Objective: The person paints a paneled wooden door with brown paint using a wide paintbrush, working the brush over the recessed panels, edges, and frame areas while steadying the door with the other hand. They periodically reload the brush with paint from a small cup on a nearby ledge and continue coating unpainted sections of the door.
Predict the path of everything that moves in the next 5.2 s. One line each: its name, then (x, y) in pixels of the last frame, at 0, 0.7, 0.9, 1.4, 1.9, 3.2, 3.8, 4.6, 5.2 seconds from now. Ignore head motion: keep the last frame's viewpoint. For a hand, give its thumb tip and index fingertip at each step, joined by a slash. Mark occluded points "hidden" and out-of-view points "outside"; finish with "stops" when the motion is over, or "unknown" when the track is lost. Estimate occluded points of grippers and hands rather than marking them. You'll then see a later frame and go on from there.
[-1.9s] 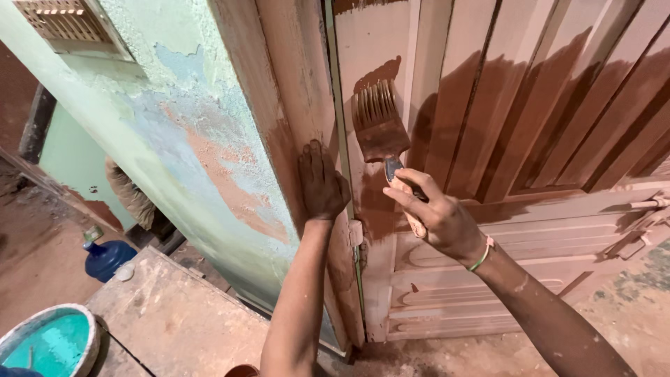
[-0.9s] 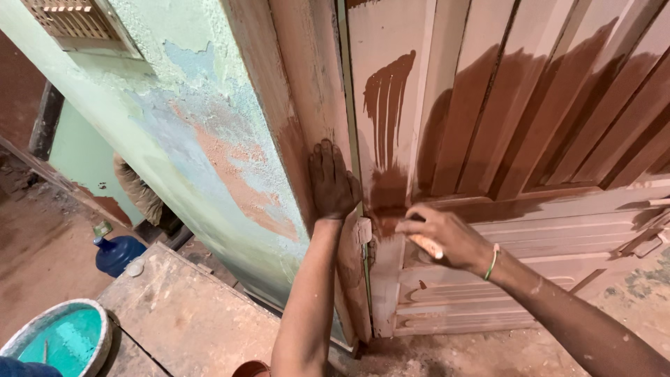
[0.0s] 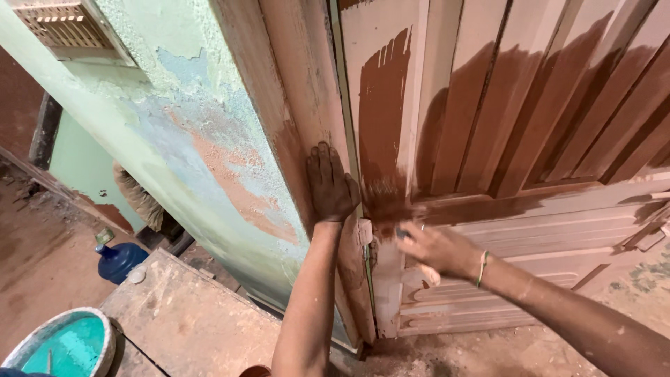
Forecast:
wide paintbrush: (400, 228) (439, 71) (399, 176) (410, 76) (400, 209) (461, 99) (429, 200) (422, 167) (439, 197)
right hand: (413, 239)/(401, 241) (441, 108)/(439, 97) (409, 199)/(398, 193) (419, 95)/(407, 82) (410, 227)/(400, 223) (475, 124)/(463, 110) (447, 226)/(430, 213) (424, 189)/(425, 178) (443, 222)/(448, 216)

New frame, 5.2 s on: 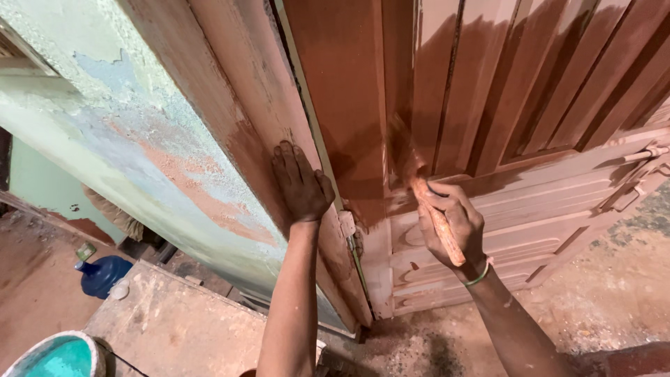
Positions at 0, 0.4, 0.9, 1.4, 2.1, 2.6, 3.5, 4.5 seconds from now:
wide paintbrush: (417, 182) (399, 249) (410, 197) (419, 219) (438, 231) (390, 239) (388, 251) (391, 275)
left hand: (314, 171)/(296, 147) (313, 169)/(294, 146) (311, 169)/(293, 146) (309, 170)/(291, 146) (310, 180)/(296, 159) (315, 184)/(301, 164) (317, 183)/(303, 162) (325, 181)/(311, 159)
right hand: (423, 208)/(428, 201) (403, 264)/(402, 254) (414, 222)/(419, 211) (424, 244)/(429, 234) (428, 252)/(433, 241) (395, 271)/(383, 247) (390, 275)/(381, 257) (392, 290)/(392, 279)

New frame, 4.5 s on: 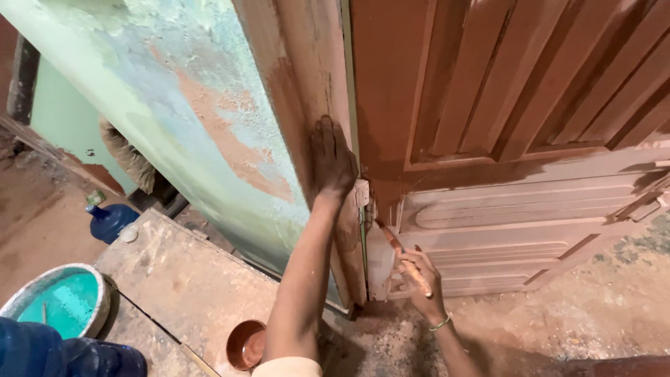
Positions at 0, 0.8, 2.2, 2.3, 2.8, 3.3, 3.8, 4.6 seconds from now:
wide paintbrush: (398, 249) (376, 174) (382, 195) (387, 191) (375, 214) (373, 217) (371, 222) (357, 254)
left hand: (346, 147)/(336, 122) (318, 169)/(296, 143) (319, 178)/(300, 155) stops
right hand: (398, 264)/(399, 253) (382, 212)/(375, 200) (381, 215)/(386, 210) (387, 211)/(396, 204) (374, 236)/(379, 228) (370, 239)/(377, 230) (371, 245)/(376, 238) (357, 261)/(358, 252)

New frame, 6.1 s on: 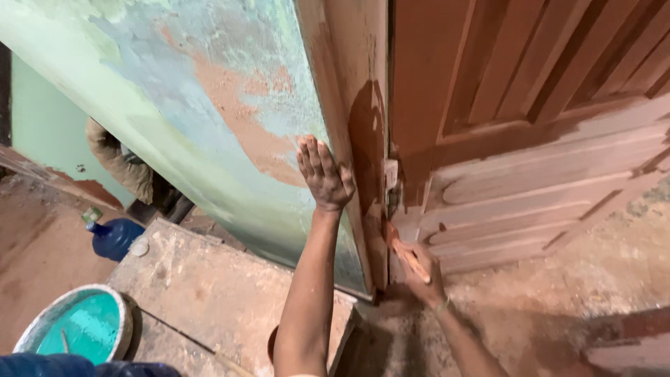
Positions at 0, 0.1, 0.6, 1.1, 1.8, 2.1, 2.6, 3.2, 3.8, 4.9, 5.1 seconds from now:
wide paintbrush: (397, 243) (398, 245) (393, 250) (398, 241) (395, 219) (429, 106) (408, 150) (410, 172) (413, 118) (457, 38) (407, 130)
left hand: (341, 166)/(320, 143) (341, 165)/(320, 143) (341, 164)/(320, 141) (340, 164)/(319, 141) (333, 167)/(311, 145) (326, 168)/(303, 147) (320, 168)/(295, 148) (318, 170)/(291, 151) (316, 171)/(291, 153) (326, 171)/(299, 150) (330, 171)/(304, 150)
right hand: (399, 252)/(400, 243) (404, 257)/(406, 249) (395, 260)/(394, 252) (402, 263)/(396, 250) (405, 249)/(393, 234) (446, 153)/(439, 132) (429, 174)/(419, 167) (427, 181)/(424, 176) (427, 144)/(428, 132) (466, 90)/(459, 71) (425, 152)/(414, 144)

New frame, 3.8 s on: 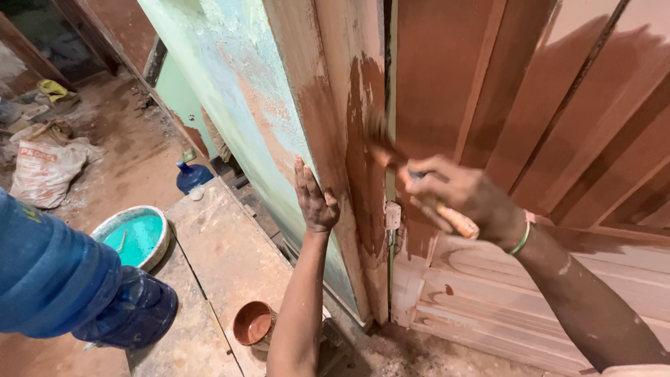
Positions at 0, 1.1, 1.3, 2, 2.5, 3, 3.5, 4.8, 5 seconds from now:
wide paintbrush: (406, 173) (441, 119) (396, 182) (375, 196) (385, 68) (371, 121) (376, 228) (396, 245) (401, 260)
left hand: (327, 186)/(307, 164) (337, 189)/(316, 164) (340, 190)/(321, 165) (352, 192)/(335, 165) (356, 191)/(340, 164) (359, 191)/(342, 163) (359, 190)/(342, 163) (341, 191)/(323, 167) (339, 191)/(321, 167)
right hand: (413, 201)/(414, 190) (438, 166)/(432, 148) (404, 207)/(396, 196) (369, 221)/(366, 191) (376, 120)/(373, 108) (372, 151)/(354, 139) (399, 255)/(370, 232) (393, 252)/(400, 245) (402, 267)/(406, 260)

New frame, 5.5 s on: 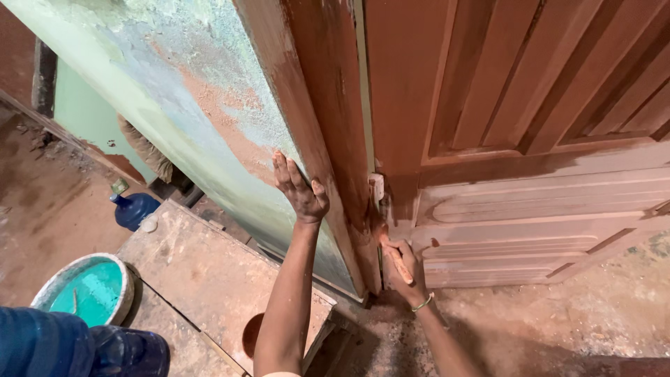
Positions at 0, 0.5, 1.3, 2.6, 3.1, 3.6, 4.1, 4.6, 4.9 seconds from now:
wide paintbrush: (385, 241) (398, 217) (397, 233) (408, 223) (403, 213) (399, 217) (386, 226) (388, 257) (384, 215)
right hand: (387, 245)/(388, 239) (397, 232)/(400, 223) (398, 243)/(401, 236) (409, 234)/(409, 225) (403, 236)/(408, 226) (399, 234)/(401, 227) (393, 245)/(392, 230) (385, 265)/(382, 254) (382, 243)/(379, 232)

